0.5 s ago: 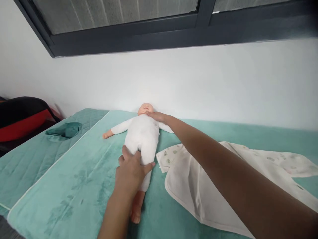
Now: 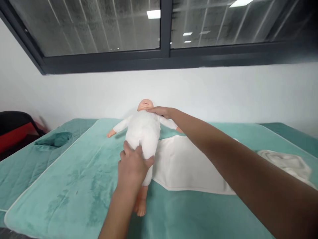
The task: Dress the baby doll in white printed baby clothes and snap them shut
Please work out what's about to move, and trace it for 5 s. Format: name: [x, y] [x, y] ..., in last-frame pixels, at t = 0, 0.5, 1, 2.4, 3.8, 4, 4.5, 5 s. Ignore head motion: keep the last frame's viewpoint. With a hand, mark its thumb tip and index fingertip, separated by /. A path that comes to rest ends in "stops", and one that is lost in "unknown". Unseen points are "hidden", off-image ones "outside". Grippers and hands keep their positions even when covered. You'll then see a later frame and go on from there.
baby doll: [143, 135] [214, 157] [209, 156] [205, 162] [203, 156] [197, 157] [197, 158] [200, 160]
white printed baby shirt: [191, 165] [191, 165] [191, 165] hidden [173, 166] [167, 158] [164, 154] [158, 151]
left hand: [150, 156]/[140, 147] [229, 190]/[211, 177] [224, 186]/[206, 171] unknown
right hand: [146, 111]/[146, 116] [202, 124]/[192, 122] [197, 130]/[192, 126] [168, 142]/[172, 142] [208, 139]/[209, 134] [204, 143]/[203, 133] [207, 142]/[204, 144] [204, 149]/[196, 150]

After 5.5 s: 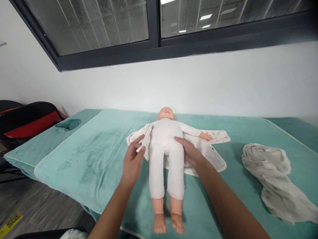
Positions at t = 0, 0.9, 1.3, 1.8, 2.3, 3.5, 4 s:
baby doll: [166, 145] [167, 147] [167, 145] [166, 147] [166, 148] [160, 150] [159, 152]
white printed baby shirt: [191, 151] [159, 145] [156, 143] [162, 141] [161, 143] [180, 152] [180, 152]
left hand: [145, 148]/[141, 152] [146, 134]/[145, 135] [158, 122]/[156, 117] [148, 154]/[154, 147] [148, 167]/[148, 168] [185, 126]/[189, 124] [183, 126]/[187, 124]
right hand: [174, 138]/[171, 137] [176, 138]/[174, 141] [176, 138]/[174, 142] [176, 138]/[174, 141] [175, 138]/[174, 142] [197, 136]/[200, 140] [195, 136]/[200, 141]

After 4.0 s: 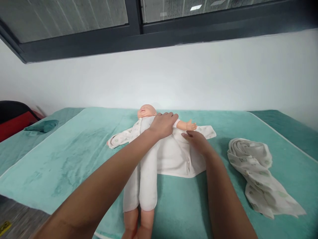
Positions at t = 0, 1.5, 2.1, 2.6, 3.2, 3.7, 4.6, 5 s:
white printed baby shirt: [169, 151] [155, 143] [155, 141] [158, 142] [159, 143] [158, 141] [152, 141] [152, 141]
left hand: [169, 125]/[174, 123] [151, 126]/[150, 122] [148, 141]/[149, 137] [146, 146]/[147, 136] [154, 118]/[156, 114] [147, 122]/[147, 118] [108, 144]/[114, 138] [105, 142]/[109, 137]
right hand: [182, 135]/[187, 140] [165, 145]/[162, 142] [171, 170]/[173, 172] [185, 147]/[184, 142] [178, 140]/[178, 140] [180, 138]/[181, 141] [169, 158]/[176, 163] [169, 157]/[178, 162]

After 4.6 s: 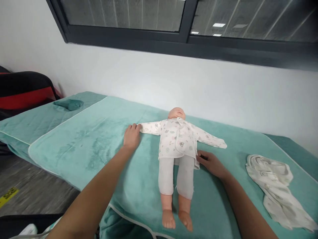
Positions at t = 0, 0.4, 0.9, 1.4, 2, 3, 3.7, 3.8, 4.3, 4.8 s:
white printed baby pants: [274, 189] [274, 189] [274, 189] [274, 189] [274, 189] [274, 189] [274, 189] [274, 189] [268, 178] [241, 185]
left hand: [135, 132]/[140, 128] [132, 130]/[135, 126] [135, 126]/[133, 126] [129, 122]/[130, 120] [131, 123]/[131, 121] [140, 131]/[143, 130] [136, 132]/[142, 129] [138, 134]/[143, 131] [174, 164]/[179, 157] [165, 147]/[159, 138]
right hand: [195, 156]/[199, 162] [195, 155]/[202, 162] [206, 147]/[206, 153] [210, 149]/[212, 145] [183, 155]/[186, 143] [172, 150]/[170, 154] [179, 157]/[176, 158] [183, 166]/[180, 166] [262, 185]/[271, 175] [228, 168]/[221, 163]

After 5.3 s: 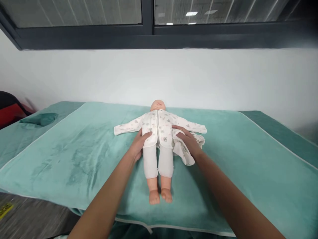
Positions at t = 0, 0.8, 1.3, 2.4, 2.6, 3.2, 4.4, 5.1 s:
baby doll: [158, 139] [159, 129] [162, 129] stops
white printed baby pants: [186, 146] [182, 138] [155, 149] [149, 168] [147, 191] hidden hidden hidden
right hand: [177, 134]/[173, 128] [187, 129]/[184, 130] [187, 142]/[169, 120] [157, 130]/[155, 126] [165, 104]/[164, 109] [173, 125]/[159, 119] unknown

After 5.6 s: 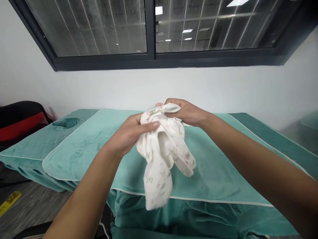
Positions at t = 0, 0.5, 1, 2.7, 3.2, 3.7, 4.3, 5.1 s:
white printed baby pants: [162, 149] [155, 141] [156, 145] [163, 158] [165, 148] [168, 142] [161, 140] [157, 139]
left hand: [162, 124]/[163, 124] [158, 116]/[168, 124] [159, 125]/[159, 121] [174, 147]/[175, 143] [179, 137]/[177, 134] [169, 130]/[169, 129] [159, 126]/[161, 129] [156, 127]/[156, 129]
right hand: [165, 116]/[165, 114] [160, 115]/[155, 113] [162, 136]/[158, 136] [176, 146]/[171, 144] [179, 138]/[175, 136] [178, 135]/[177, 137] [169, 128]/[167, 129] [161, 135]/[156, 134]

